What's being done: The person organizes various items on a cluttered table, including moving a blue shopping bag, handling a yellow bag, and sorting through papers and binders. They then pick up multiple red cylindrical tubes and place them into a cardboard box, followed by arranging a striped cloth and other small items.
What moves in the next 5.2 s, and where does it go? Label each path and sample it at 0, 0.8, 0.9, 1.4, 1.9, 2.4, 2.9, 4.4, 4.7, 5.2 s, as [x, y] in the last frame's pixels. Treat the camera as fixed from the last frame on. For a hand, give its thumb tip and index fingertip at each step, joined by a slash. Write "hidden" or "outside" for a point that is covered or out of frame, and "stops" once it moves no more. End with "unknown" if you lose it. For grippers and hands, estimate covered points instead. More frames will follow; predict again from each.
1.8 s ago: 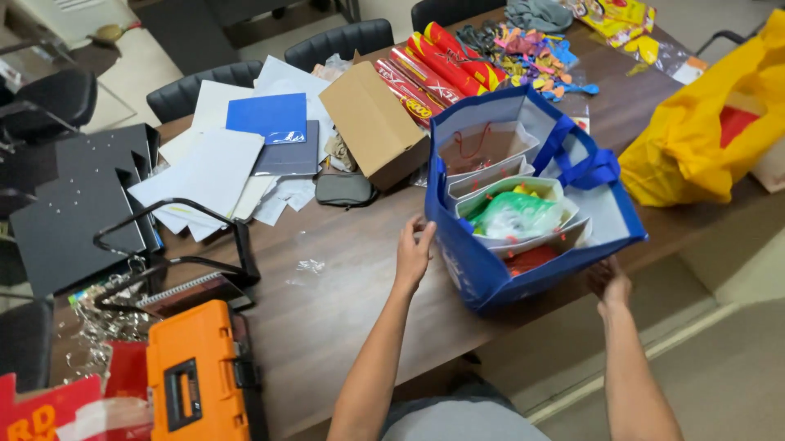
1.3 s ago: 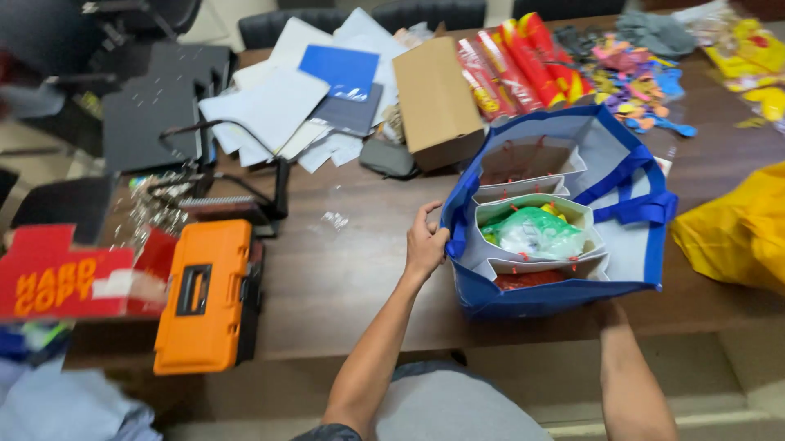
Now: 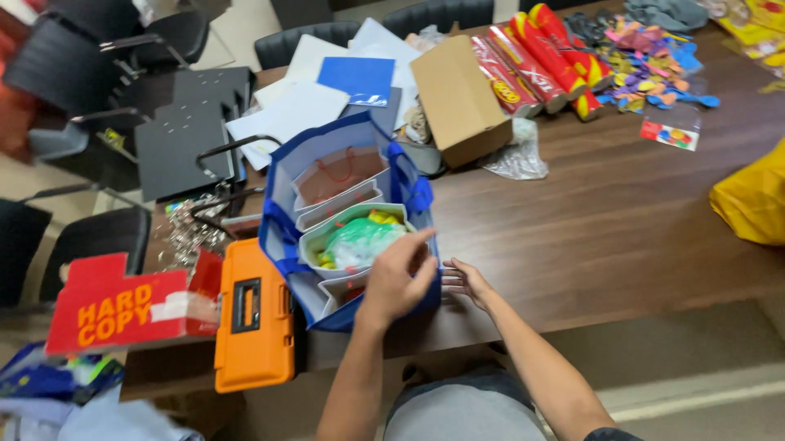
blue Shopwise shopping bag: [350, 220] [383, 214] stops
brown cardboard box: [461, 100] [461, 100] [461, 100] [456, 125] [502, 113] [493, 197] [499, 202] [469, 216] [491, 198] [495, 185]
yellow fabric bag: [754, 198] [754, 198] [754, 198] [754, 198] [754, 198] [754, 198] [754, 198] [754, 198] [754, 198] outside
left hand: [432, 258]/[433, 231] [498, 214]/[494, 205] [496, 206]/[490, 198] [503, 154]/[503, 145] [518, 168]/[522, 164] [528, 267]/[512, 261] [464, 254]/[451, 236] [488, 247]/[485, 224] [541, 202]/[537, 186] [512, 179]/[503, 179]
right hand: [455, 257]/[444, 264] [571, 246]/[565, 247] [583, 247]/[577, 250] [595, 254]/[590, 259] [582, 247]/[575, 251] [534, 223]/[523, 229] [542, 245]/[534, 236] [605, 264]/[600, 270] [757, 229]/[739, 230] outside

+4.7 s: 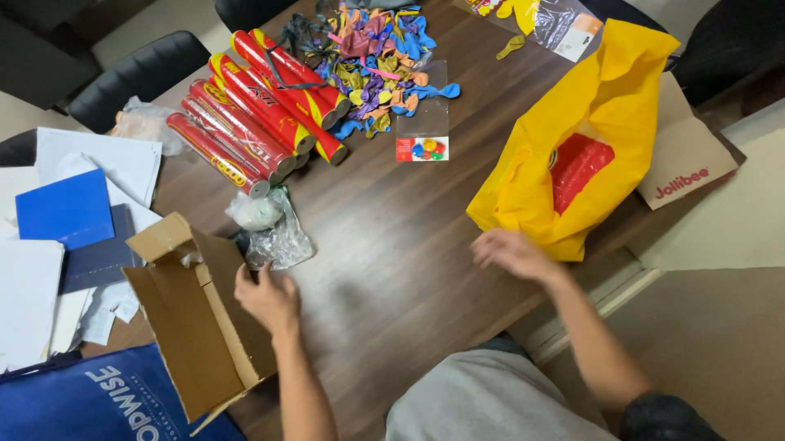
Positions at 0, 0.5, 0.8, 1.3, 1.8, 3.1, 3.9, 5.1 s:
brown cardboard box: [200, 318] [213, 283] [169, 403] stops
yellow fabric bag: [574, 153] [555, 151] [552, 152] [521, 147] [501, 199] [456, 238] [456, 238] [407, 221]
Jollibee paper bag: [687, 149] [687, 149] [687, 149] [687, 149] [687, 149] [671, 149] [628, 142] [505, 229]
left hand: [282, 278]/[268, 263] [237, 265]/[229, 265] [294, 224]/[279, 206] [476, 176]/[459, 152] [493, 251]/[494, 241] [618, 222]/[605, 217] [549, 192]/[525, 165] [418, 251]/[411, 242]
right hand: [486, 250]/[476, 249] [587, 163]/[599, 144] [592, 157]/[594, 141] [571, 176]/[563, 171] [542, 134]/[540, 130] [665, 173]/[698, 144] [586, 140]/[573, 124] [496, 170]/[520, 141]

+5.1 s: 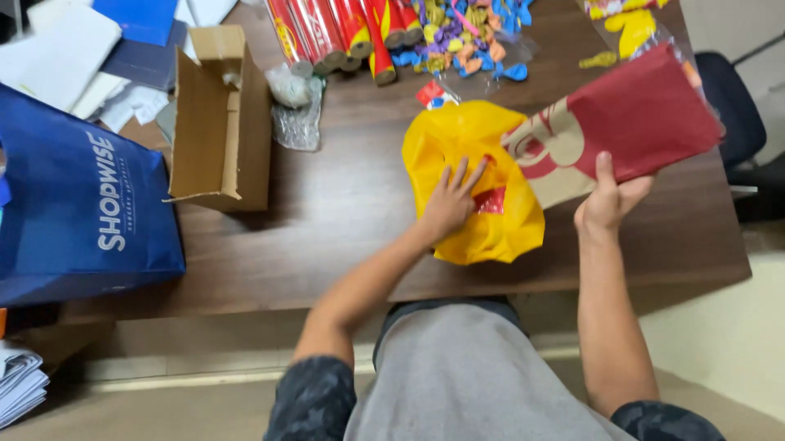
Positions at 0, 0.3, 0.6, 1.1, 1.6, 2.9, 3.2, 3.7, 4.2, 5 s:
yellow fabric bag: [472, 181] [478, 129] [488, 170] [508, 183] [494, 183] [485, 194] [471, 199] [518, 197] [518, 197] hidden
Jollibee paper bag: [611, 129] [523, 218] [513, 163] [521, 170] [516, 190] [490, 194] [490, 194] [490, 194] hidden hidden
left hand: [469, 208]/[467, 196] [452, 112]/[476, 76] [448, 128]/[472, 96] [481, 225]/[466, 201] [518, 275]/[517, 256] [418, 222]/[413, 223] [436, 211]/[438, 212] [394, 235]/[395, 234] [305, 266]/[301, 262] [54, 391]/[44, 399]
right hand: [597, 154]/[637, 138] [539, 199]/[549, 168] [521, 149]/[504, 148] [546, 150]/[563, 125] [507, 180]/[522, 144] [558, 166]/[559, 168] [505, 206]/[513, 197] [631, 210]/[643, 211] [337, 233]/[339, 223] [73, 369]/[68, 360]

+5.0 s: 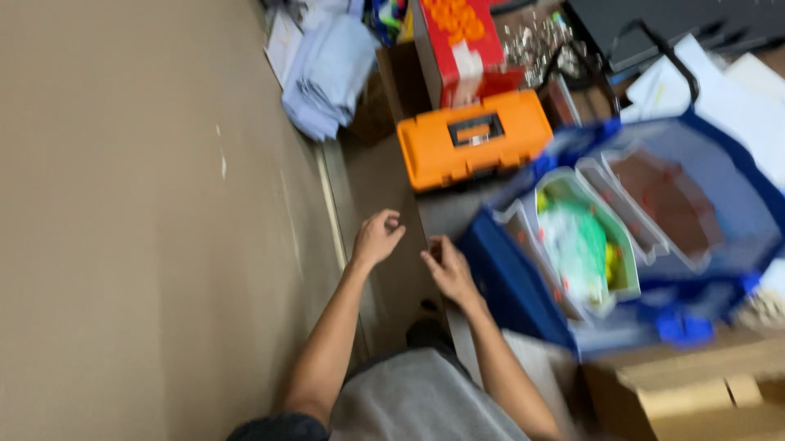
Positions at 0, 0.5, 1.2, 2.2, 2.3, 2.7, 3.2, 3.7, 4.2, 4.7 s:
red Hard Copy box: [464, 47] [464, 47] [464, 47] [467, 196] [469, 198] [461, 212] [428, 224] stops
left hand: [403, 225]/[397, 212] [396, 154]/[392, 143] [430, 136]/[431, 125] [500, 148]/[488, 144] [504, 148]/[491, 145] [517, 161]/[495, 164] [521, 230]/[525, 237] [594, 260]/[597, 268] [663, 282]/[661, 296] [684, 315]/[679, 329]
right hand: [422, 255]/[431, 242] [416, 172]/[428, 162] [478, 147]/[491, 145] [502, 190]/[515, 204] [505, 191]/[521, 205] [501, 205]/[513, 221] [524, 234]/[526, 253] [561, 269]/[552, 289] [612, 287]/[600, 298] [654, 318]/[641, 327]

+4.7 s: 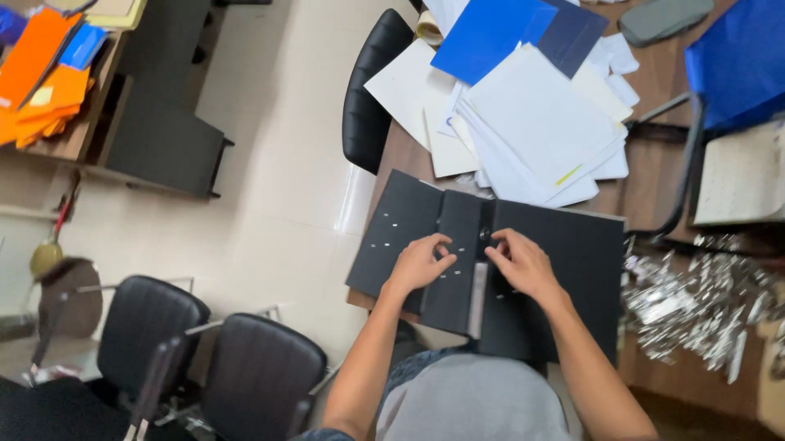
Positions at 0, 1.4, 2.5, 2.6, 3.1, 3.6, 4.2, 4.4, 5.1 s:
white printed paper sheet: hidden outside outside outside outside outside [503, 8] [507, 5] outside
left hand: [453, 257]/[448, 240] [429, 118]/[436, 111] outside outside outside outside outside outside outside
right hand: [490, 250]/[496, 238] [465, 153]/[481, 155] [403, 5]/outside [393, 0]/outside outside [495, 8]/[519, 6] [497, 27]/[509, 40] [499, 26]/[512, 36] outside

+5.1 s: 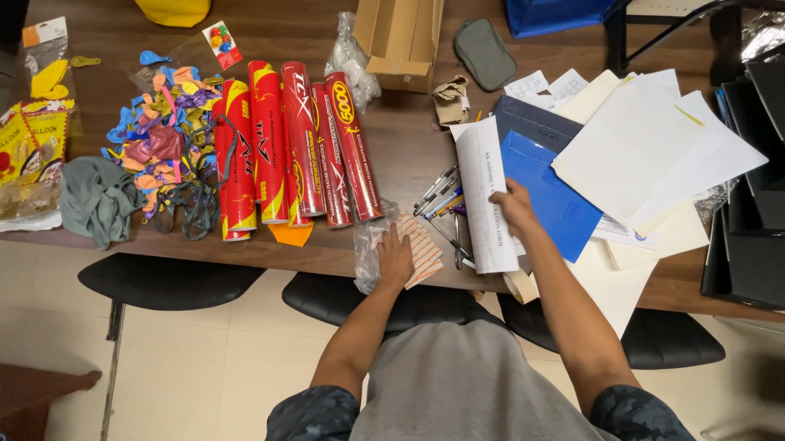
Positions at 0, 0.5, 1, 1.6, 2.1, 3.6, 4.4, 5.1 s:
brown cardboard box: [399, 43] [399, 43] [399, 43] [399, 43] [399, 43] [402, 104] [397, 128] [406, 135]
white printed paper sheet: [487, 194] [547, 188] [539, 181] stops
orange-striped cloth: [420, 250] [420, 250] [420, 250] [420, 250] [420, 250] [421, 249] [438, 242] [385, 235]
clear plastic bag: [373, 247] [375, 248] [371, 240] [338, 255] stops
left hand: [405, 259]/[405, 235] [408, 260]/[408, 234] [401, 266]/[399, 248] [380, 224]/[387, 209] [372, 225]/[374, 217] [379, 221]/[382, 206] [385, 222]/[393, 213] [331, 177]/[301, 149]
right hand: [491, 197]/[491, 181] [587, 197]/[597, 182] [435, 217]/[434, 211] [397, 95]/[433, 69] [440, 59]/[435, 64] [429, 273]/[431, 257] [441, 247]/[447, 224] [402, 258]/[399, 248]

